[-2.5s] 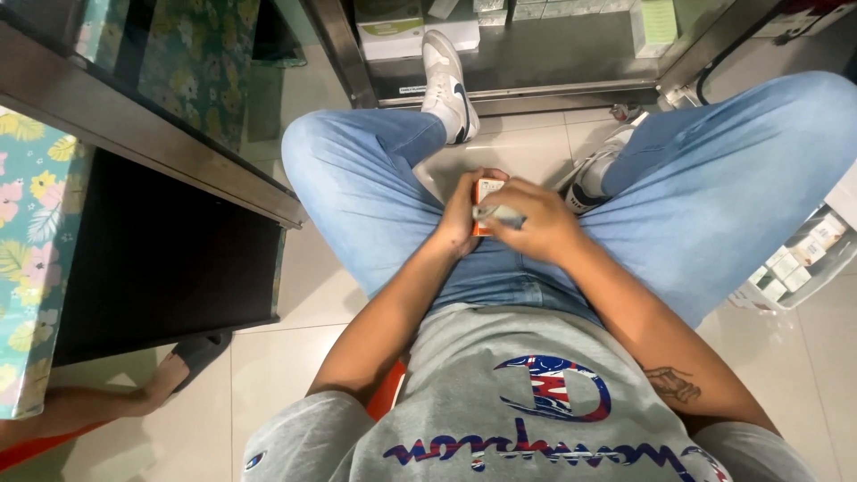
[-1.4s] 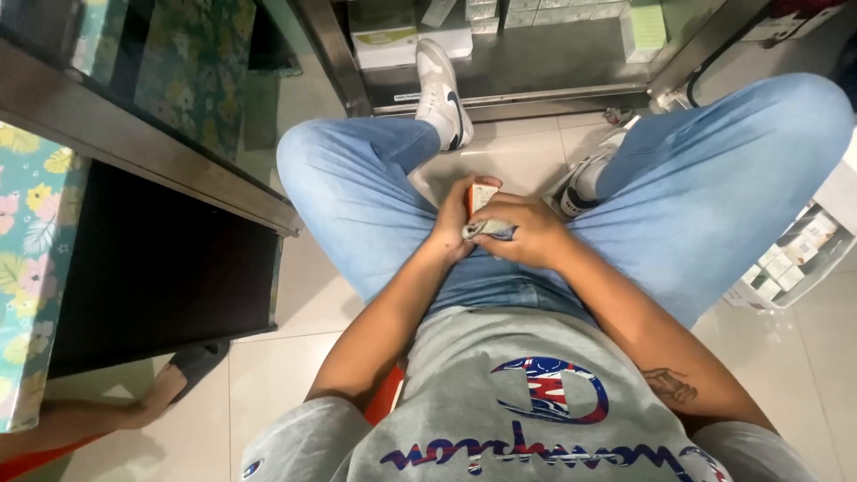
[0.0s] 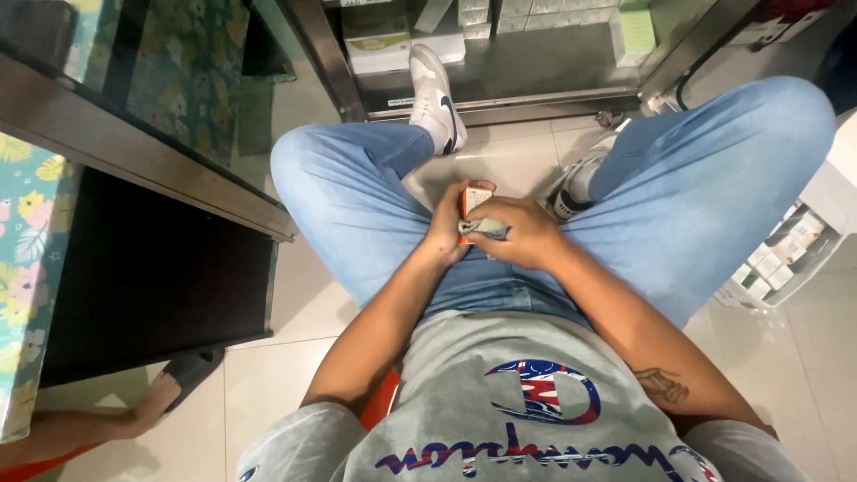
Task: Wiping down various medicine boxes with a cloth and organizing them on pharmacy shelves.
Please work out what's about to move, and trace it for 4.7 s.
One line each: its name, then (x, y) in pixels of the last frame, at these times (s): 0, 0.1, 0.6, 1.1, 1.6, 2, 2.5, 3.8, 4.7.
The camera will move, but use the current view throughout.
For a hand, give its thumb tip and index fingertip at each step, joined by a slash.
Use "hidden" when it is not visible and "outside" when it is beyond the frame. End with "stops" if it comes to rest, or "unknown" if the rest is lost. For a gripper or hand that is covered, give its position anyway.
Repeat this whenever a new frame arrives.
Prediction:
small orange and white medicine box: (475, 206) (475, 215) (476, 215) (477, 218) (477, 219) (478, 221) (481, 222) (498, 240) (487, 230)
gray wiping cloth: (485, 229) (492, 215) (497, 204) (493, 217) (492, 216) (494, 214) (498, 209) (521, 238) (512, 224)
left hand: (467, 182)/(489, 185) (467, 182)/(489, 185) (469, 181)/(489, 183) (468, 183)/(489, 185) (471, 183)/(491, 186) (470, 183)/(490, 187) (476, 185)/(492, 192) (488, 216)/(509, 209) (478, 198)/(500, 201)
right hand: (470, 236)/(467, 219) (478, 225)/(474, 206) (482, 213)/(480, 194) (477, 224)/(472, 207) (475, 224)/(473, 207) (479, 221)/(477, 204) (484, 215)/(485, 194) (506, 235)/(504, 225) (497, 229)/(496, 210)

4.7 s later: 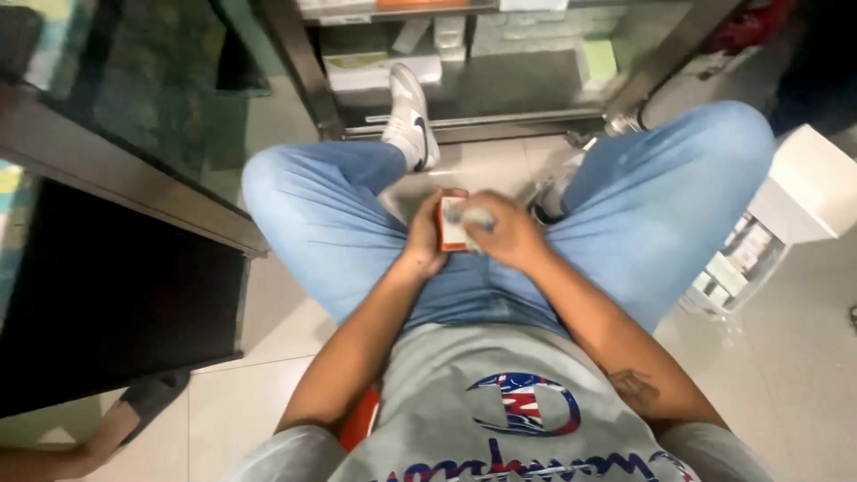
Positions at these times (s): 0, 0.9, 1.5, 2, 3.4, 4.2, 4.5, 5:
small orange and white medicine box: (453, 224) (470, 219) (480, 220) (480, 230) (433, 202) (438, 205) (439, 202) (438, 196)
gray wiping cloth: (477, 217) (475, 246) (491, 229) (503, 214) (443, 206) stops
left hand: (442, 192)/(464, 194) (460, 199)/(479, 201) (476, 194)/(493, 203) (475, 195)/(489, 200) (424, 173)/(444, 175) (425, 174)/(443, 173) (428, 169)/(449, 169) (421, 168)/(448, 162)
right hand: (462, 222)/(461, 203) (458, 248)/(457, 235) (476, 233)/(476, 220) (488, 214)/(490, 200) (425, 221)/(424, 201) (438, 203)/(434, 184) (437, 203)/(430, 176) (436, 201)/(425, 182)

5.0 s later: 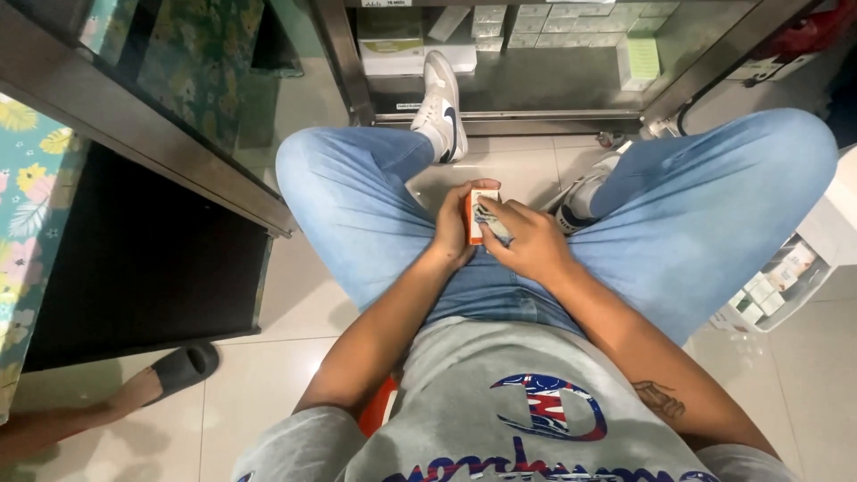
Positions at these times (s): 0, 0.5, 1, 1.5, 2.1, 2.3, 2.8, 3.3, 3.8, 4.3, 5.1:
small orange and white medicine box: (481, 216) (482, 216) (483, 220) (485, 219) (482, 221) (482, 221) (484, 221) (486, 223) (494, 227) (485, 228) (487, 225)
gray wiping cloth: (495, 225) (498, 223) (501, 224) (501, 228) (505, 218) (505, 218) (506, 223) (509, 219) (515, 212) (504, 221) (502, 227)
left hand: (468, 185)/(494, 182) (470, 188)/(496, 181) (477, 190)/(501, 184) (473, 191)/(499, 185) (475, 188)/(498, 182) (473, 186)/(497, 183) (477, 188)/(499, 184) (481, 190)/(504, 186) (494, 192)/(510, 188) (487, 189)/(507, 186) (488, 189)/(509, 188)
right hand: (484, 223)/(475, 203) (486, 224)/(480, 200) (489, 223)/(483, 200) (487, 228)/(477, 208) (491, 221)/(490, 191) (490, 219)/(488, 196) (488, 224)/(485, 199) (492, 217)/(488, 195) (498, 216)/(504, 197) (487, 223)/(493, 207) (489, 232)/(489, 217)

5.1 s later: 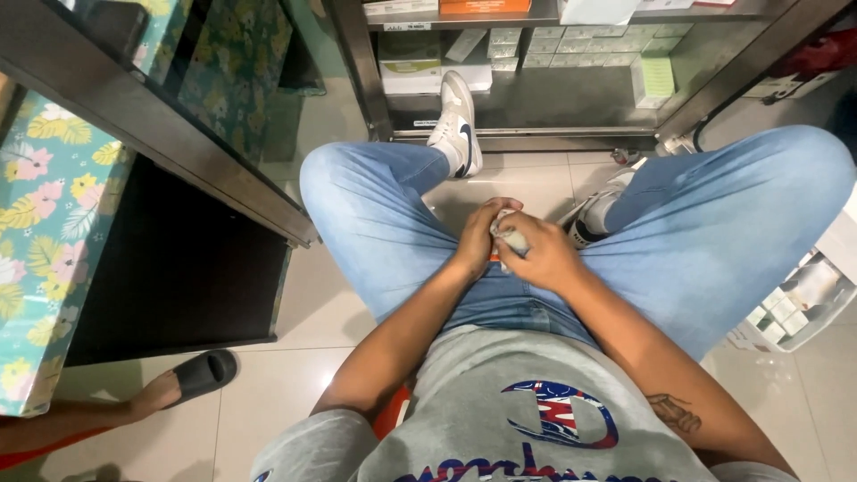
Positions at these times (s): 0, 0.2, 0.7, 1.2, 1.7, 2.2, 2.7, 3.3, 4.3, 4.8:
small orange and white medicine box: (498, 237) (507, 235) (505, 239) (505, 240) (514, 237) (504, 239) (506, 242) (522, 265) (524, 262) (524, 254)
gray wiping cloth: (513, 238) (534, 215) (526, 232) (523, 241) (543, 219) (525, 240) (526, 249) (558, 256) stops
left hand: (499, 201)/(520, 200) (503, 203)/(518, 202) (506, 204)/(526, 203) (507, 205)/(528, 203) (511, 206)/(525, 203) (504, 206)/(523, 204) (501, 210)/(519, 209) (520, 229)/(538, 230) stops
right hand: (500, 244)/(501, 228) (517, 213)/(522, 200) (505, 233)/(506, 219) (506, 244)/(503, 230) (527, 219)/(528, 203) (507, 243)/(504, 225) (508, 252)/(502, 240) (540, 254)/(537, 236) stops

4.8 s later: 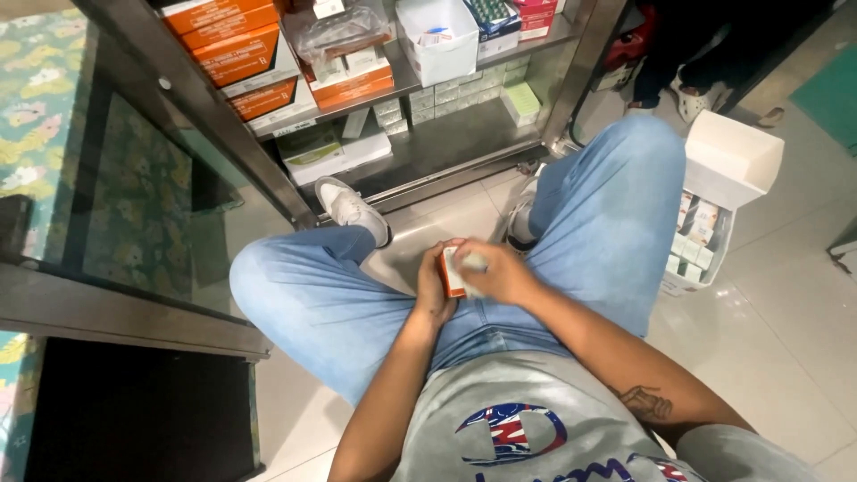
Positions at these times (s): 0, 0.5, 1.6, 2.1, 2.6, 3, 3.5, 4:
small orange and white medicine box: (453, 272) (451, 273) (452, 268) (481, 272) (518, 277) (556, 269) stops
gray wiping cloth: (473, 264) (465, 285) hidden hidden (814, 317) (593, 288) (568, 316) (564, 322)
right hand: (457, 270)/(452, 256) (454, 284)/(447, 274) unknown

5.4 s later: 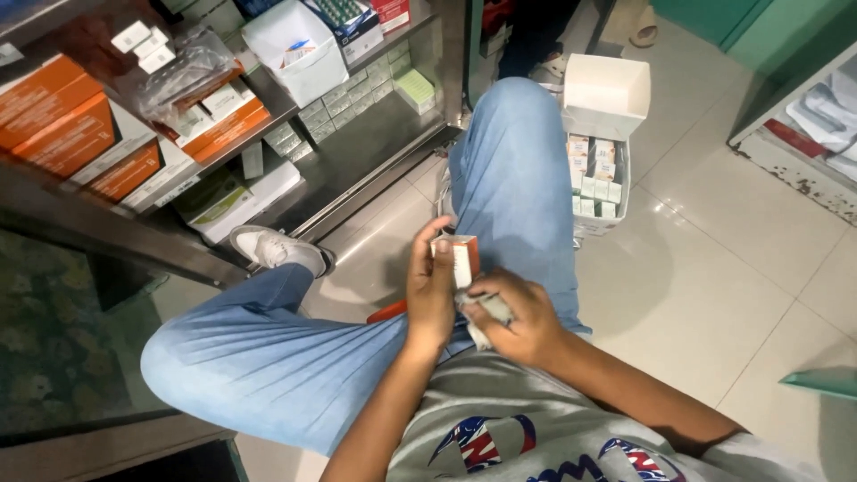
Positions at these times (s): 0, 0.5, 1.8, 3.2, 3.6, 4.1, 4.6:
small orange and white medicine box: (459, 261) (449, 284) (401, 279) stops
gray wiping cloth: (486, 313) (485, 305) (417, 299) (424, 296) (413, 308) (428, 265) (423, 291)
left hand: (444, 241)/(449, 221) (454, 245)/(451, 244) (379, 254)/(404, 253) (383, 247)/(408, 246) stops
right hand: (466, 298)/(468, 285) (468, 298)/(468, 292) (409, 306)/(401, 285) (404, 300)/(401, 287) (398, 306)/(392, 296) (411, 277)/(411, 261) (407, 292)/(402, 280)

